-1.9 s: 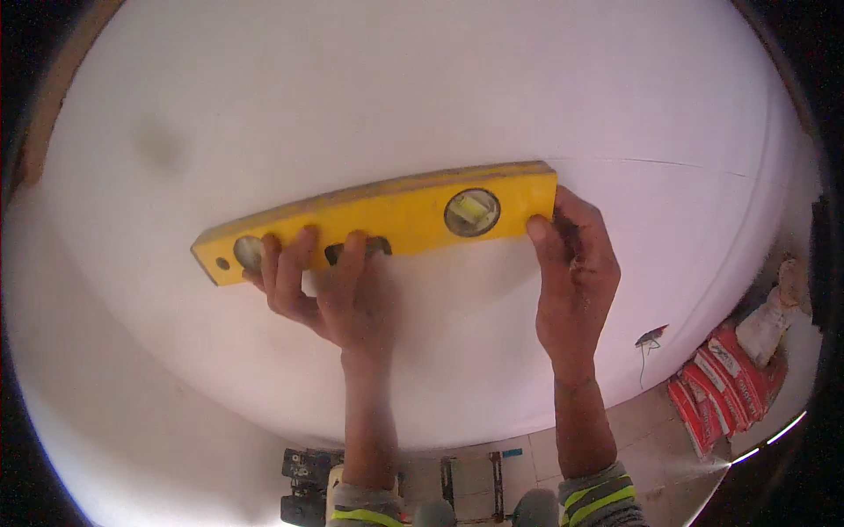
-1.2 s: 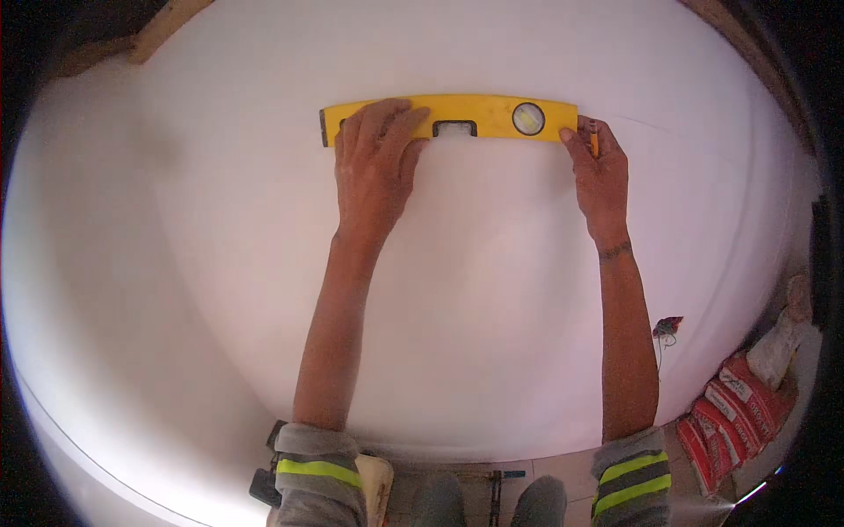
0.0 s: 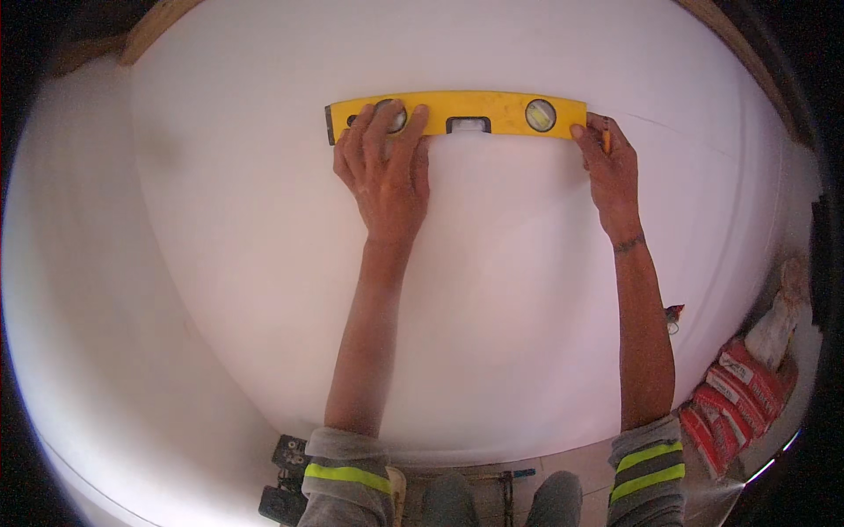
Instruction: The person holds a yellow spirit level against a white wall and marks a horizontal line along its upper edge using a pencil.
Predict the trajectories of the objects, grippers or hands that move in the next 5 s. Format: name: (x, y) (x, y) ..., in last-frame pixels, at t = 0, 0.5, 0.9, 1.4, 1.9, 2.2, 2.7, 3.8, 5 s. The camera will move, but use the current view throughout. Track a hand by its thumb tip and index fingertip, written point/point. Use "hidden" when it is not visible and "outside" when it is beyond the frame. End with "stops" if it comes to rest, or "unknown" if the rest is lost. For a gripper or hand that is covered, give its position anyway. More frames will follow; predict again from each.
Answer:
orange pencil: (607, 138) (605, 137) (600, 134) (600, 133) (599, 128) (600, 128) (597, 130) (598, 129) (357, 63)
left hand: (423, 145)/(422, 112) (425, 143)/(420, 112) (424, 144)/(416, 112) (394, 141)/(413, 111) (352, 134)/(404, 109) (341, 134)/(404, 109) (339, 137)/(404, 110) (361, 146)/(412, 108) (427, 184)/(418, 127)
right hand: (577, 129)/(578, 128) (572, 129)/(574, 128) (571, 129)/(572, 131) (572, 128)/(576, 132) (572, 125)/(576, 129) (572, 125)/(576, 133) (571, 126)/(574, 129) (572, 125)/(574, 128) (338, 86)/(349, 80)

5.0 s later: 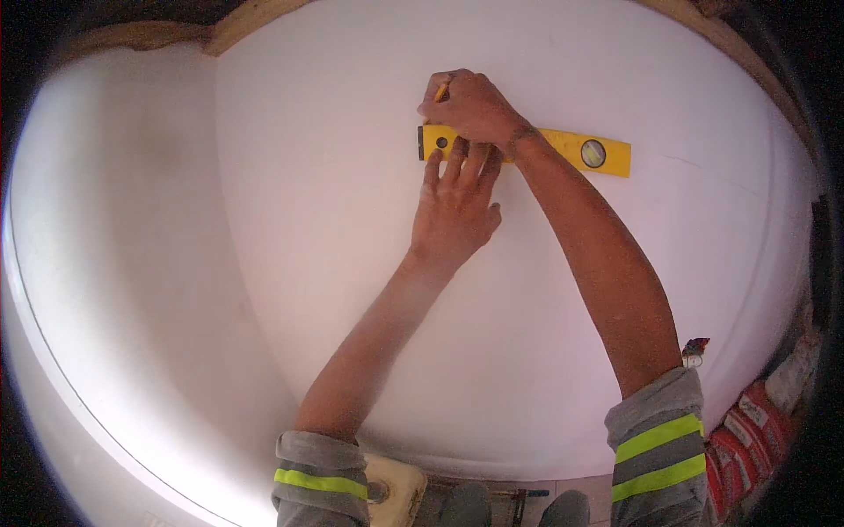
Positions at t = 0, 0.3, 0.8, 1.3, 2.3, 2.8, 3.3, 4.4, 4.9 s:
yellow spirit level: (534, 146) (525, 147) (532, 143) (531, 142) (335, 284) (302, 285) (386, 260) (372, 175) (360, 174)
orange pencil: (442, 91) (461, 85) (636, 107) (636, 114) (615, 214) (636, 217) (656, 222) (488, 190) (468, 188)
left hand: (495, 205)/(493, 154) (490, 204)/(494, 148) (489, 203)/(502, 140) (485, 197)/(502, 140) (309, 316)/(299, 276) (287, 317)/(284, 283) (336, 288)/(342, 270) (331, 210)/(323, 198) (305, 196)/(315, 200)
right hand: (425, 110)/(432, 105) (447, 104)/(459, 94) (619, 116)/(629, 117) (620, 120)/(622, 115) (620, 197)/(624, 172) unknown

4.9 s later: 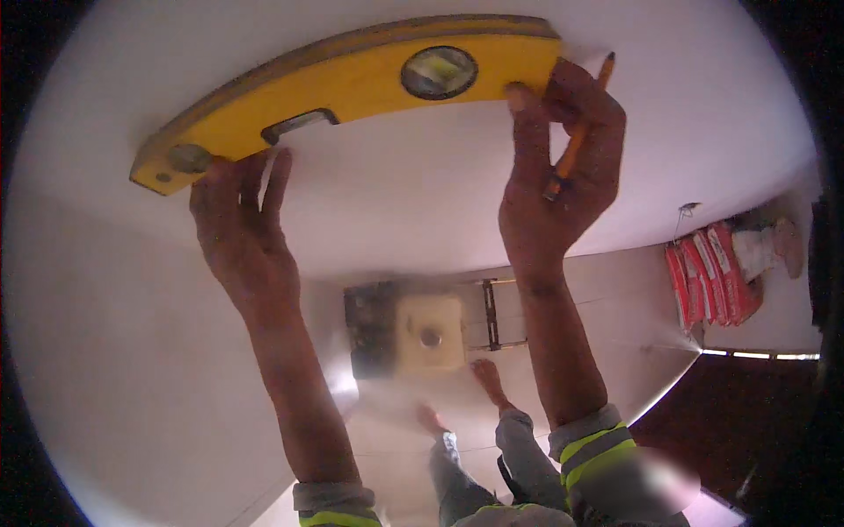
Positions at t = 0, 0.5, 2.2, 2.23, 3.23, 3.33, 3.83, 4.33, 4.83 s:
yellow spirit level: (303, 91) (304, 81) (295, 74) (293, 76) (240, 124) (239, 126) (241, 128) (252, 122) (282, 109)
orange pencil: (579, 132) (575, 126) (577, 121) (573, 120) (596, 110) stops
left hand: (212, 176)/(224, 151) (207, 162)/(221, 138) (196, 156)/(218, 125) (196, 156)/(219, 125) (198, 139)/(151, 153) (195, 141)/(150, 154) (196, 144)/(149, 159) (193, 162)/(141, 160) (189, 144)/(138, 165)
right hand: (522, 91)/(553, 69) (518, 83)/(545, 64) (533, 70)/(550, 46) (532, 70)/(550, 46) (540, 64)/(569, 42) (539, 60)/(567, 41) (539, 65)/(568, 43) (548, 63)/(576, 42) (544, 68)/(570, 47)

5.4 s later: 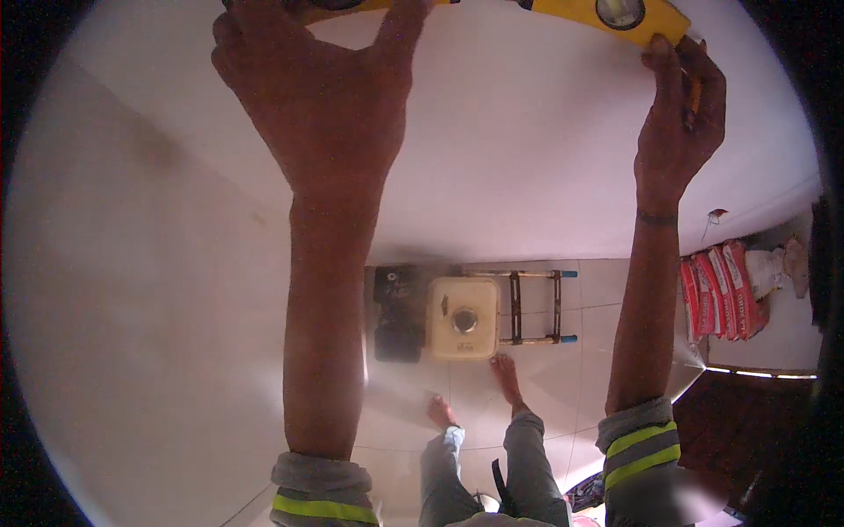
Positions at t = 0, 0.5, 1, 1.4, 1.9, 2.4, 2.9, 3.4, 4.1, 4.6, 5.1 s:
yellow spirit level: (455, 1) outside outside outside outside (540, 12) outside outside outside outside outside
orange pencil: (696, 92) (689, 88) (693, 94) (698, 92) (696, 94) (702, 101) (615, 12) outside outside (678, 1) (716, 33)
left hand: (386, 4)/outside (374, 31)/outside (276, 30)/outside (277, 22)/outside (281, 24)/outside (319, 69)/outside (400, 97)/(410, 9) (408, 97)/(411, 6) (415, 99)/(401, 22) (388, 103)/(435, 1) (391, 91)/outside
right hand: (662, 51)/(675, 41) (655, 47)/(669, 36) (657, 52)/(674, 43) (667, 50)/(677, 41) (662, 54)/(674, 42) (669, 58)/(681, 48) (747, 130)/(746, 93) outside outside outside (681, 9)/(680, 5)

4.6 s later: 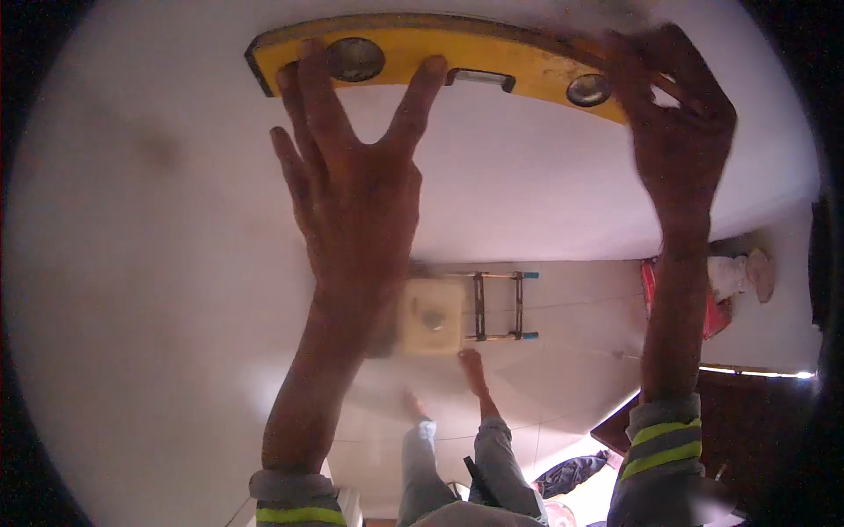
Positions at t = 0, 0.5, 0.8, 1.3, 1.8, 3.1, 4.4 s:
yellow spirit level: (475, 55) (478, 51) (483, 54) (491, 47) (476, 48) (362, 100) (295, 50)
orange pencil: (646, 74) (678, 101) (703, 121) (485, 33) (431, 36) hidden hidden
left hand: (380, 147)/(429, 67) (384, 141)/(444, 64) (387, 145)/(443, 63) (412, 146)/(435, 62) (397, 146)/(421, 65) (297, 129)/(285, 114) (193, 97)/(216, 97)
right hand: (611, 58)/(609, 42) (648, 80)/(648, 74) (692, 107)/(688, 97) (404, 20)/(410, 10) (379, 24)/(368, 7) (521, 129)/(525, 138) (457, 63)/(475, 59)

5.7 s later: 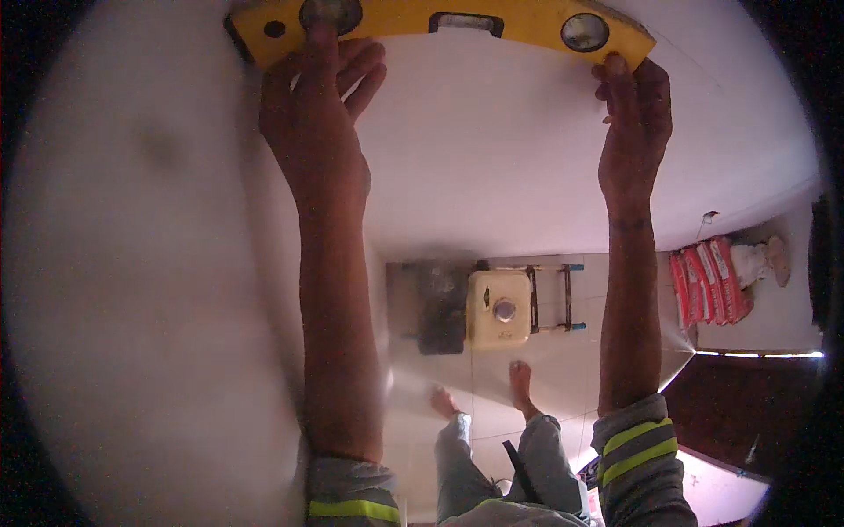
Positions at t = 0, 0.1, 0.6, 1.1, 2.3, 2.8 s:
yellow spirit level: (464, 9) (464, 10) (521, 27) (497, 25) (462, 5) (459, 5)
left hand: (322, 32)/(330, 36) (321, 30)/(333, 35) outside/(319, 18) (310, 12)/(311, 28) (310, 28)/(315, 24) (308, 13)/(316, 17)

